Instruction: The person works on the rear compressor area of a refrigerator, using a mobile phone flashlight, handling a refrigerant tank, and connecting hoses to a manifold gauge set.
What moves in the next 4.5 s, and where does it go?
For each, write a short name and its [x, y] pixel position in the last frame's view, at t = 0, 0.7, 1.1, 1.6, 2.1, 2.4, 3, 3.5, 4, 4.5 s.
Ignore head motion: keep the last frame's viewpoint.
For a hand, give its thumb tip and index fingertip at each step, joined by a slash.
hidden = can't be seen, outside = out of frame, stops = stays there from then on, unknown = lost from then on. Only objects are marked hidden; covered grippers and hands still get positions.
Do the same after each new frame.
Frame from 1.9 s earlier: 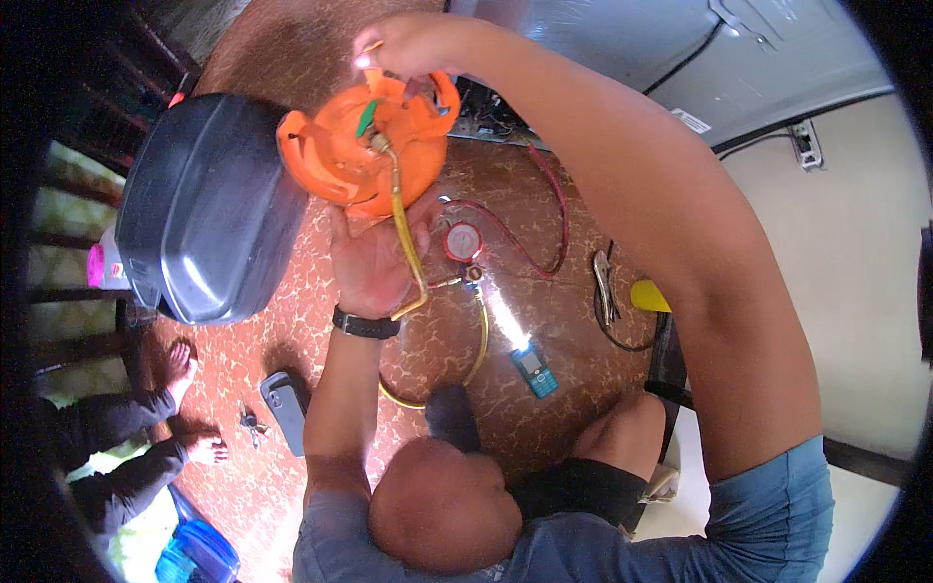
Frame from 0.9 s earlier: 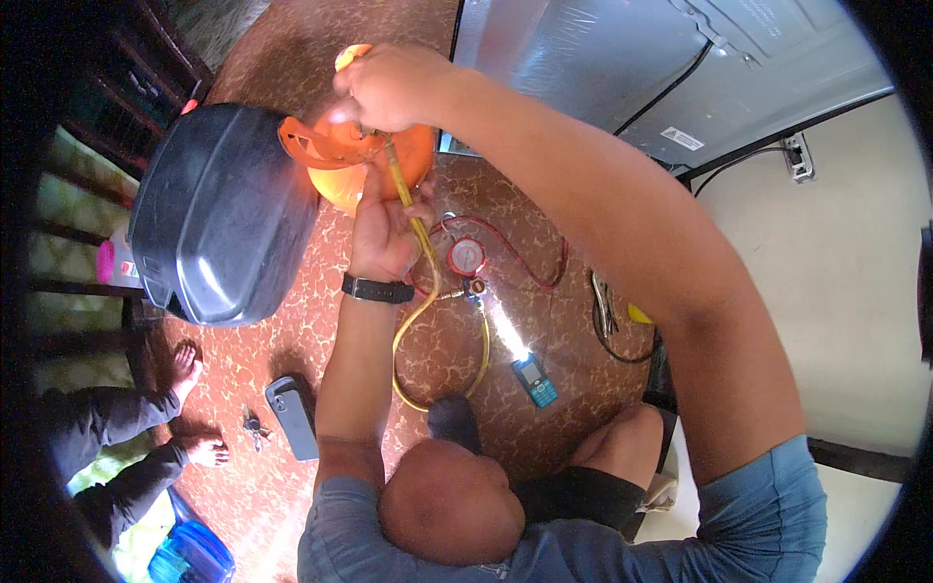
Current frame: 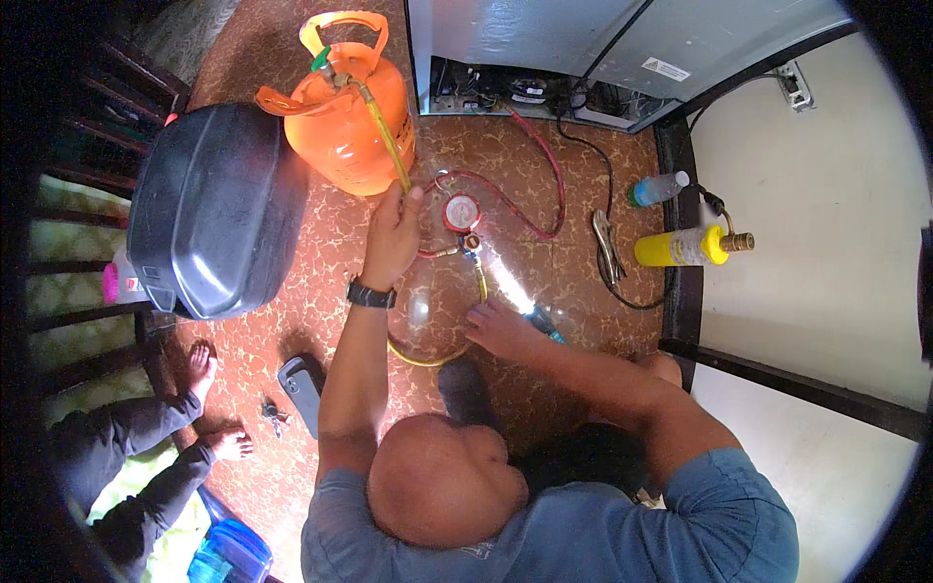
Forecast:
yellow charging hose: [415, 361] [500, 278] [587, 285] [593, 347] [635, 349] [647, 326] [677, 312] [739, 321] [717, 326] [686, 345]
manifold gauge: [464, 223] [498, 213] [532, 241] [661, 304] [675, 310] [698, 318] [749, 344] [733, 361] [716, 378] hidden
red charging hose: [554, 233] [554, 233] [577, 221] [600, 188] [607, 193] [619, 183] [650, 193] [632, 164] [644, 195] [644, 207]
left hand: [416, 190]/[415, 186] [460, 271]/[458, 250] [520, 299]/[501, 277] [462, 299]/[462, 251] [487, 304]/[470, 281] [429, 269]/[427, 222] [421, 200]/[404, 201] [680, 365]/[668, 311] [473, 269]/[472, 214] [475, 268]/[442, 249]
right hand: [482, 338]/[467, 328] [499, 289]/[484, 265] [550, 317]/[551, 289] [661, 367]/[667, 347] [679, 379]/[684, 359] [711, 376]/[712, 359] [740, 419]/[747, 401] [710, 360]/[715, 344] [753, 375]/[757, 363] [744, 418]/[752, 400]

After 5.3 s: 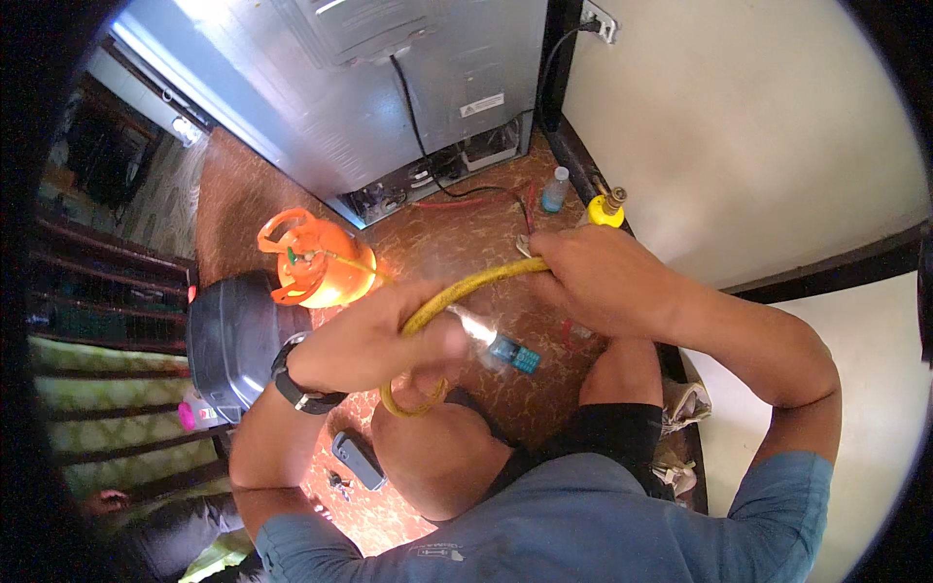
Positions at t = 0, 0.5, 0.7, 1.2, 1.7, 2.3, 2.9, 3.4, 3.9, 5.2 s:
orange refrigerant tank: [321, 262] [333, 276] [318, 279] [316, 271] [307, 277] [306, 372] [266, 454] [216, 472] stops
yellow charging hose: [415, 324] [371, 318] [371, 322] [392, 404] [394, 408] [405, 382] [389, 387] [349, 378] [341, 438] [347, 411]
manifold gauge: hidden [567, 251] [581, 229] [545, 292] [549, 295] [535, 230] [486, 221] hidden hidden hidden
red charging hose: [516, 194] [464, 255] [478, 235] [490, 222] [477, 232] [470, 205] [434, 280] [382, 223] [406, 209] [390, 241]
left hand: [459, 350]/[472, 307] [343, 314]/[334, 283] [314, 307]/[310, 275] [276, 281]/[273, 261] [276, 283]/[274, 273] [270, 396]/[257, 399] [245, 484]/[227, 478] [359, 418]/[343, 395] [291, 496]/[250, 437] [334, 470]/[323, 469]
right hand: [539, 278]/[559, 265] [541, 161]/[593, 186] [564, 187]/[596, 197] [537, 339]/[546, 325] [568, 323]/[580, 316] [538, 250]/[573, 245] [426, 213]/[471, 207] [384, 352]/[397, 320] [422, 321]/[437, 294] [440, 332]/[450, 304]

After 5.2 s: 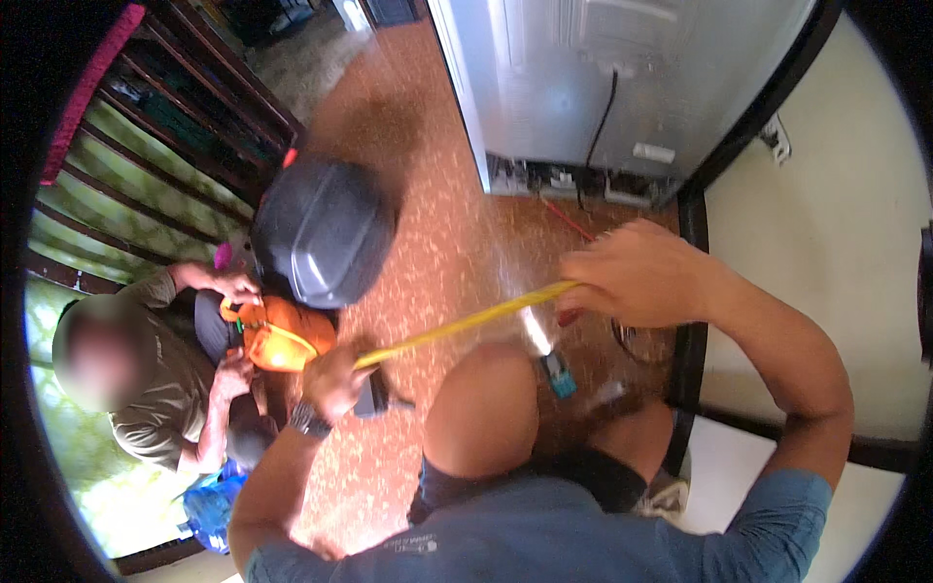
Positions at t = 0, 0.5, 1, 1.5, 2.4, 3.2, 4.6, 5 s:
yellow charging hose: [423, 338] [499, 301] [404, 352] [469, 319] [451, 346] [316, 266] [378, 360] [514, 294]
manifold gauge: hidden [575, 253] [590, 244] [545, 260] [559, 258] hidden [606, 213] [592, 218]
red charging hose: [571, 223] [588, 238] [555, 218] [541, 227] [541, 225] [494, 277] [549, 210] [544, 212]
left hand: [358, 380]/[348, 374] [466, 358]/[460, 286] [326, 374]/[318, 372] [462, 352]/[449, 337] [434, 354]/[426, 349] [305, 386]/[409, 320] [338, 414]/[330, 371] [504, 323]/[488, 303]
right hand: [571, 321]/[586, 303] [513, 312]/[528, 296] [554, 315]/[567, 299] [515, 327]/[536, 310] [536, 313]/[549, 298] [498, 262]/[507, 242] [572, 258]/[574, 247] [556, 264]/[556, 255]

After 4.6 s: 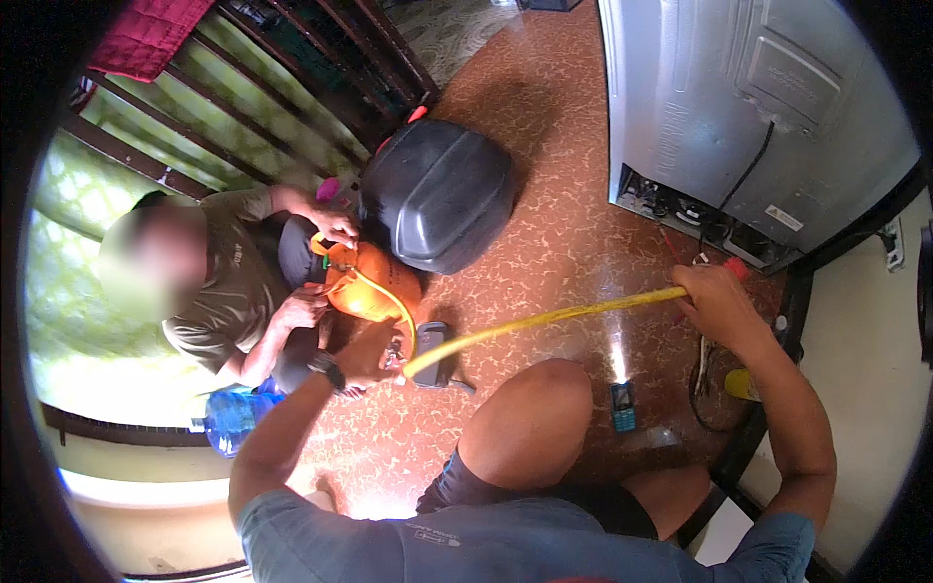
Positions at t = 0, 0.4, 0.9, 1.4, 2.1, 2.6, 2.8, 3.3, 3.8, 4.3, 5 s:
yellow charging hose: [459, 344] [615, 322] [494, 386] [497, 334] [600, 312] [501, 388] [489, 393] [478, 327] [599, 325] [493, 397] [494, 317]
manifold gauge: [726, 268] [712, 270] [720, 261] [739, 265] [715, 266] [739, 267] [694, 277] [728, 266] [708, 275] [751, 262] [752, 251]
red charging hose: [672, 246] [668, 248] [667, 241] [782, 301] [738, 299] [777, 308] [742, 317] [781, 300] [768, 312] [785, 305] [800, 302]
left hand: [399, 379]/[406, 336] [595, 348]/[587, 322] [396, 356]/[423, 303] [428, 354]/[421, 352] [588, 331]/[577, 318] [400, 379]/[416, 310] [621, 323]/[616, 278] [374, 346]/[374, 329] [580, 344]/[572, 330] [373, 370]/[387, 333] [394, 347]/[394, 334]
right hand: [681, 303]/[686, 293] [664, 304]/[666, 296] [663, 291]/[666, 279] [685, 287]/[681, 282] [652, 291]/[650, 286] [677, 281]/[677, 277] [627, 298]/[627, 293] [667, 290]/[667, 288] [635, 309]/[632, 305] [689, 281]/[691, 277] [682, 276]/[683, 271]

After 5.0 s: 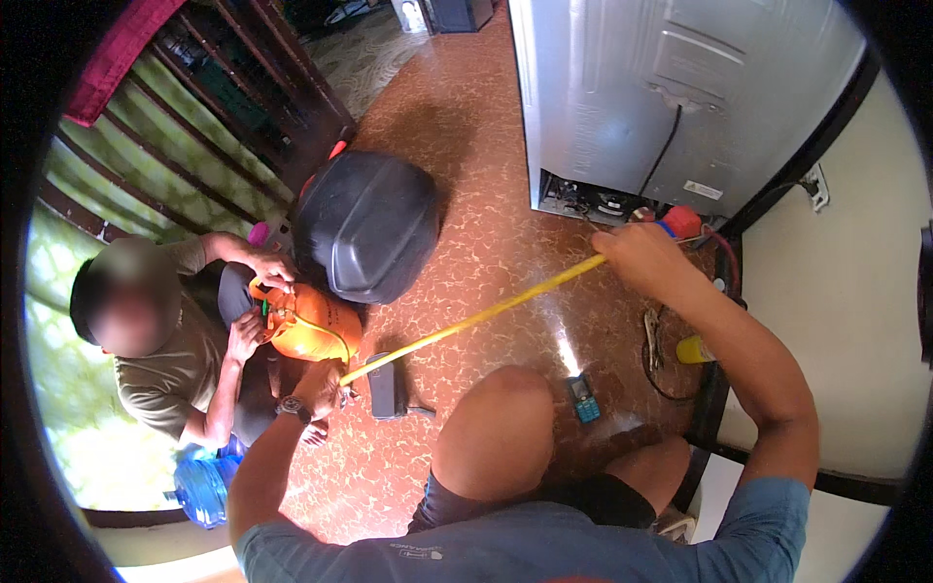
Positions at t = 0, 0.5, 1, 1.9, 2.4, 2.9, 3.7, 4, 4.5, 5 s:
yellow charging hose: [437, 335] [512, 315] [414, 349] [422, 368] [445, 332] [426, 389] [426, 348] [436, 402] [431, 422] [429, 426]
manifold gauge: [675, 224] [613, 250] [662, 238] [678, 238] [663, 233] [652, 243] [677, 232] [638, 264] [590, 299] [589, 306]
red charging hose: [730, 259] [694, 275] [726, 277] [735, 277] [731, 271] [714, 278] [723, 260] [577, 247] [588, 259] [597, 265]
left hand: [343, 385]/[341, 372] [497, 335]/[488, 335] [326, 411]/[324, 372] [332, 427]/[333, 383] [392, 361]/[387, 354] [409, 393]/[420, 304] [346, 394]/[339, 389] [343, 393]/[340, 383] [268, 308]/[261, 297] [284, 323]/[281, 317]
right hand: [612, 260]/[612, 256] [548, 293]/[543, 289] [596, 268]/[596, 264] [608, 270]/[607, 266] [596, 267]/[594, 263] [575, 275]/[575, 269] [620, 260]/[618, 252] [589, 292]/[592, 282] [535, 323]/[546, 318] [542, 331]/[546, 323]

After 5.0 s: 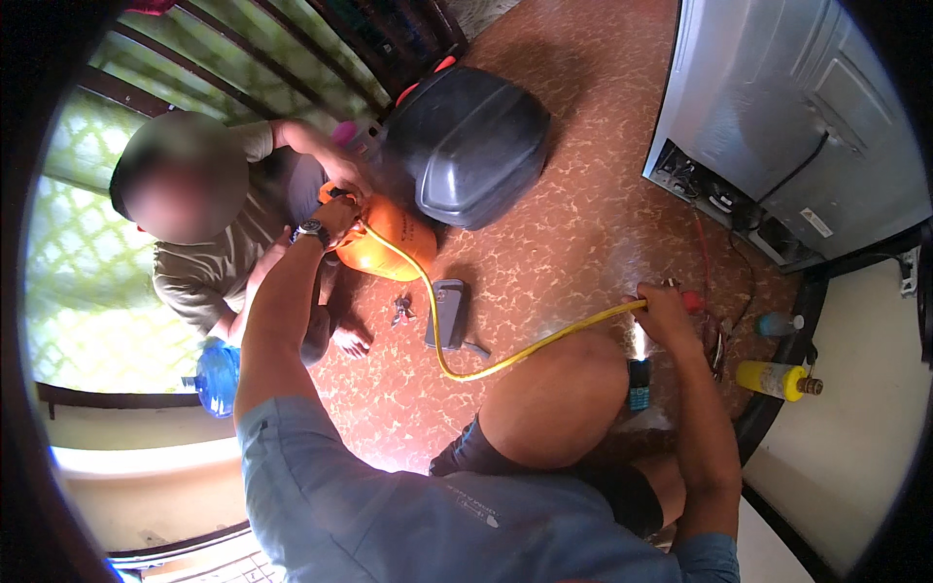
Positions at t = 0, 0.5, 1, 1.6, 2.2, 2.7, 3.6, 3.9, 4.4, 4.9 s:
yellow charging hose: [488, 370] [488, 358] [481, 365] [485, 359] [487, 357] [489, 356] [492, 351] [489, 355] [464, 337] [484, 338]
manifold gauge: [685, 299] [678, 300] [678, 300] [675, 295] [673, 296] [670, 295] [669, 293] [666, 294] [649, 285] [642, 286]
red charging hose: [706, 259] [712, 271] [707, 274] [711, 271] [707, 269] [707, 268] [709, 268] [706, 267] [702, 283] [713, 322]
left hand: [360, 226]/[358, 219] [361, 230]/[364, 216] [364, 221]/[363, 212] [355, 220]/[357, 216] [362, 219]/[358, 215] [363, 219]/[360, 213] [362, 221]/[361, 213] [359, 224]/[357, 217] [328, 218]/[328, 202] [350, 219]/[349, 208]
right hand: [633, 308]/[639, 300] [620, 305]/[633, 304] [620, 306]/[628, 303] [617, 301]/[632, 303] [614, 301]/[630, 304] [611, 304]/[625, 304] [611, 303]/[626, 302] [608, 304]/[625, 304] [594, 304]/[598, 294] [589, 305]/[588, 298]

